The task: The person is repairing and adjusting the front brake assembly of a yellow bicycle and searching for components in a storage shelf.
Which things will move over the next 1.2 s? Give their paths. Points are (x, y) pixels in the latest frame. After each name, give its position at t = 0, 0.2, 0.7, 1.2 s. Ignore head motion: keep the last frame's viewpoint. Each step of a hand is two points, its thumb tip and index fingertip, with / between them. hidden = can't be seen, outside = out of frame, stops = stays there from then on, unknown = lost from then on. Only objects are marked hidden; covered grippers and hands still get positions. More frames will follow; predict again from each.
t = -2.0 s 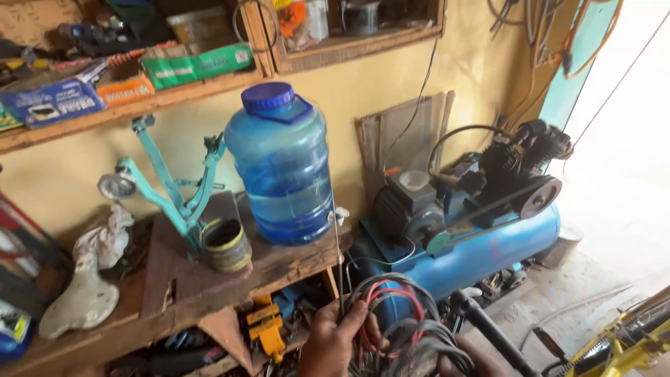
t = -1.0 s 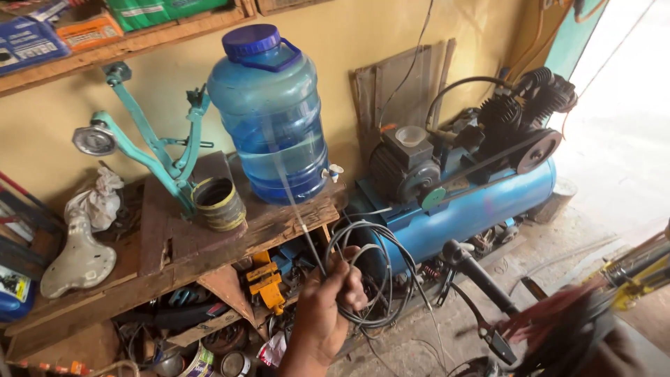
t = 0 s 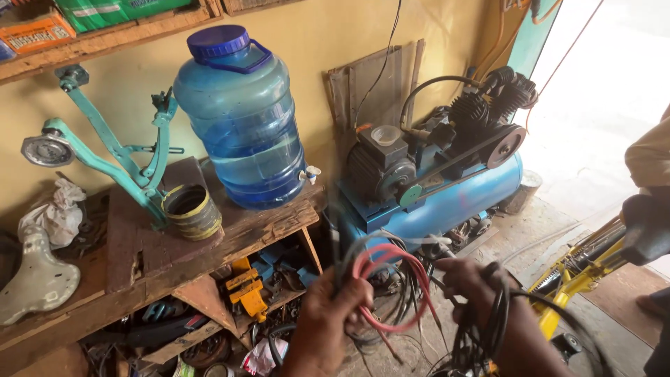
black brake cable: (366, 293) (369, 283) (369, 293) (349, 299)
bundle of coiled black cables: (502, 325) (511, 321) (489, 337) (425, 296)
coiled red cable: (390, 288) (388, 282) (416, 293) (438, 241)
left hand: (366, 285)/(373, 281) (356, 275)/(362, 271) (368, 274)/(378, 272) (341, 268)/(338, 278)
right hand: (456, 264)/(433, 272) (477, 269)/(452, 273) (434, 289)/(429, 284) (432, 271)/(449, 258)

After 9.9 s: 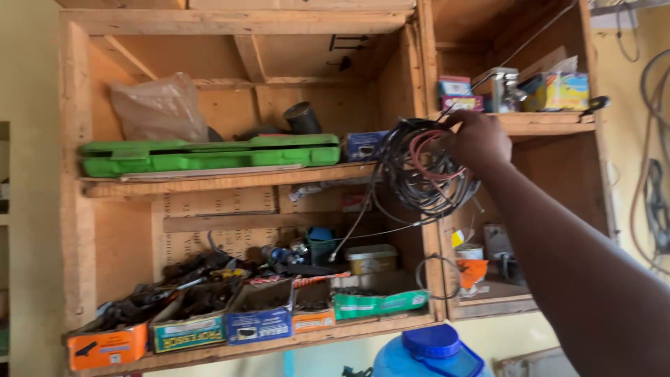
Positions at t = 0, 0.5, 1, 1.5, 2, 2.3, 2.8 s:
right hand: (433, 138)/(445, 127) (627, 326)/(619, 316) unknown

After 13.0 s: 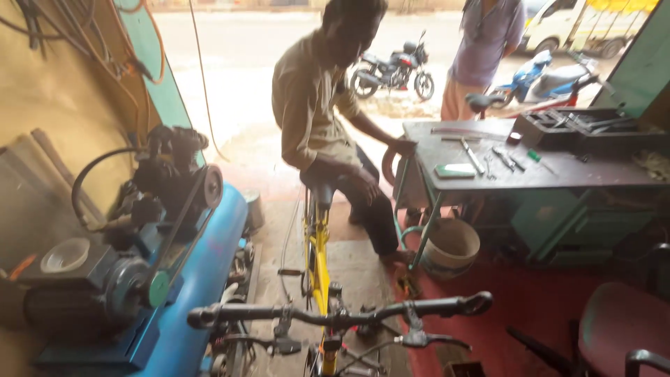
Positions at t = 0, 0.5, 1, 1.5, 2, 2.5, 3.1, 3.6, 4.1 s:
black brake cable: hidden (357, 353) (341, 337) (342, 341) (320, 362) (310, 367) (327, 343) (329, 339) (320, 352)
left hand: (371, 355)/(367, 347) (292, 338)/(281, 324) (334, 341)/(335, 321) (312, 335)/(315, 323) (284, 325)/(293, 333) (299, 321)/(304, 334) (296, 322)/(306, 327) (308, 337)/(312, 327) (298, 332)/(299, 324)

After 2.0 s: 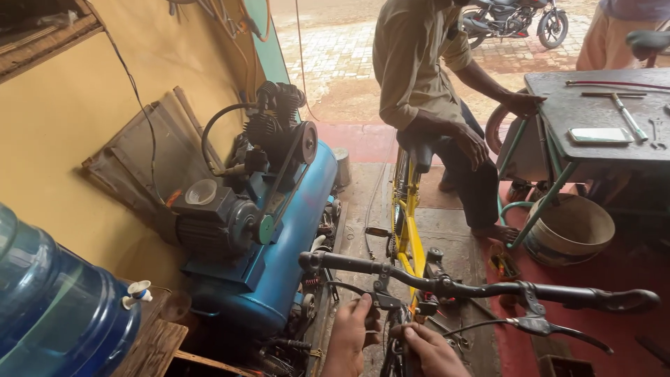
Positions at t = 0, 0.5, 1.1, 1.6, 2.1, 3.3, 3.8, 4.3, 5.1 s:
black brake cable: (396, 337) (386, 340) (404, 320) (405, 317) (397, 327) (393, 327) (386, 323) (386, 330) (389, 332)
left hand: (363, 296)/(371, 305) (379, 294)/(382, 307) (375, 295)/(384, 301) (385, 311)/(389, 302) (376, 304)/(376, 297) (373, 304)/(377, 302) (371, 300)/(375, 302) (371, 299)/(377, 308) (362, 318)/(366, 319)
right hand: (408, 331)/(397, 333) (404, 335)/(394, 329) (419, 304)/(413, 303) (412, 305)/(409, 307) (403, 308)/(392, 301) (419, 301)/(409, 296) (420, 303)/(404, 290) (413, 295)/(405, 288) (401, 306)/(401, 298)

